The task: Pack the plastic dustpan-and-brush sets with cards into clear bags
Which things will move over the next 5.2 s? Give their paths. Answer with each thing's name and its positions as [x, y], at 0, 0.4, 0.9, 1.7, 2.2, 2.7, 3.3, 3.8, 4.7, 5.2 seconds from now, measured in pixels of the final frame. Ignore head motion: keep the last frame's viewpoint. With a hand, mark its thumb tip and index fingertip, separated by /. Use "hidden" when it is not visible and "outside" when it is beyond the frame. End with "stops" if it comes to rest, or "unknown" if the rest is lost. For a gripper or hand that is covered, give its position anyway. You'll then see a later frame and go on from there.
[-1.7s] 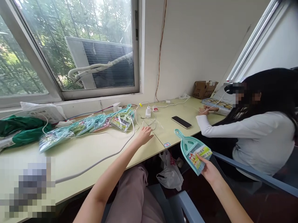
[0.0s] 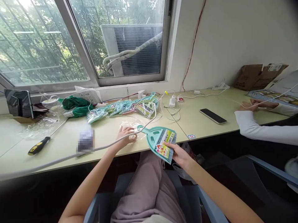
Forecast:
teal dustpan-and-brush set with card: [160, 142] [156, 144] [152, 140] [153, 131] [159, 142] [154, 139] [151, 134] [146, 134] [146, 131] [145, 126]
clear plastic bag: [130, 127] [128, 126] [125, 127] [124, 124] [119, 126] [121, 128] [120, 127] [128, 123] [131, 122] [137, 121]
left hand: [136, 139]/[137, 136] [135, 135]/[138, 127] [129, 134]/[134, 135] [134, 125]/[136, 126] [131, 129]/[136, 130] [134, 132]/[133, 131] [124, 132]/[127, 133] [132, 128]/[133, 129] [128, 125]/[121, 119] [133, 126]/[133, 121]
right hand: [162, 143]/[162, 140] [159, 145]/[160, 141] [152, 141]/[154, 137] [152, 134]/[154, 131] [160, 144]/[163, 143] [157, 140]/[160, 138] [154, 136]/[156, 133] [149, 135]/[150, 132] [148, 133]/[150, 132] [147, 130]/[147, 127]

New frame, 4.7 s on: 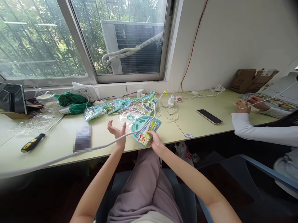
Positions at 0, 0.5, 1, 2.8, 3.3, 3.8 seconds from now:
teal dustpan-and-brush set with card: [145, 129] [144, 124] [143, 124] [145, 130] [147, 120] [144, 116]
clear plastic bag: [130, 120] [137, 119] [136, 121] hidden [138, 118] [135, 115]
left hand: [128, 123]/[120, 117] [133, 124]/[132, 119] [138, 130]/[137, 124] unknown
right hand: [147, 131]/[149, 130] [146, 128]/[146, 126] [145, 128]/[146, 124] [152, 124]/[153, 125] [154, 116]/[154, 117] [150, 112]/[151, 113]

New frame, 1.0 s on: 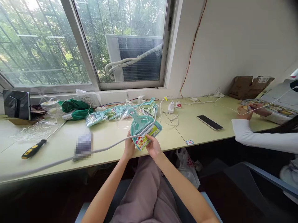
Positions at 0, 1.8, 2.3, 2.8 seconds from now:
teal dustpan-and-brush set with card: [144, 130] [146, 136] [148, 126] [145, 123]
clear plastic bag: [137, 127] hidden [139, 125] [136, 121]
right hand: [146, 135]/[147, 130] [153, 131]/[154, 131] [155, 122]/[155, 124] [151, 118]/[152, 119]

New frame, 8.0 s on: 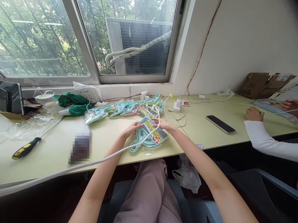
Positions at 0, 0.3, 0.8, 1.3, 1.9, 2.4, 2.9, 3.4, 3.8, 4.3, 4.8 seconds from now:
clear plastic bag: [149, 138] [150, 139] [150, 138] [149, 140] [147, 140] [147, 138] [148, 137] [147, 139] [149, 138] [148, 137] [146, 132]
left hand: [146, 124]/[146, 126] [146, 125]/[146, 127] [146, 126]/[146, 127] [144, 122]/[146, 125] [142, 121]/[143, 122] [140, 121]/[139, 121] [138, 117]/[138, 123] [141, 124]/[138, 120] [146, 127]/[142, 121] [143, 125]/[142, 119] [136, 118]/[137, 116]
right hand: [152, 128]/[150, 120] [153, 129]/[151, 120] [154, 129]/[151, 122] [152, 132]/[149, 124] [161, 122]/[161, 117] [160, 128]/[160, 126] [163, 125]/[161, 129] [160, 132]/[160, 126] [159, 129]/[161, 124] [154, 130]/[160, 123] [160, 126]/[159, 123]

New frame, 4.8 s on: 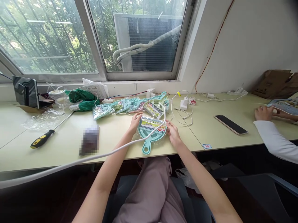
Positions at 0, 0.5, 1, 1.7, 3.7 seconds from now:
clear plastic bag: [152, 129] [150, 127] [152, 123] [153, 126] [156, 131]
right hand: [166, 123]/[165, 121] [162, 124]/[160, 121] [166, 125]/[166, 119] [174, 124]/[173, 125] [166, 125]/[160, 127]

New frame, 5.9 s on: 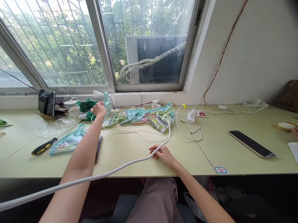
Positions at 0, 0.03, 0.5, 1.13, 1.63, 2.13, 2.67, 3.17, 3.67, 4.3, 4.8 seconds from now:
teal dustpan-and-brush set in clear wrapper: [107, 105] [107, 105] [139, 133] [150, 144] [151, 143] [152, 143] [152, 146] [150, 147] [153, 155] [152, 155] [154, 153]
left hand: [108, 102]/[110, 103] [108, 99]/[111, 100] [132, 117]/[133, 115] [133, 127]/[136, 124] [156, 162]/[160, 147] [151, 159]/[159, 157] [159, 154]/[158, 156] [158, 157]/[162, 149] [160, 155]/[164, 150] [160, 157]/[163, 146] [147, 139]/[145, 136]
right hand: [154, 151]/[149, 151] [154, 151]/[149, 151] [147, 158]/[150, 138] [157, 166]/[152, 156] [160, 158]/[158, 159] [163, 157]/[161, 159] [167, 152]/[166, 159] [165, 154]/[170, 159] [163, 146]/[166, 151] [164, 146]/[164, 146] [173, 156]/[170, 157]

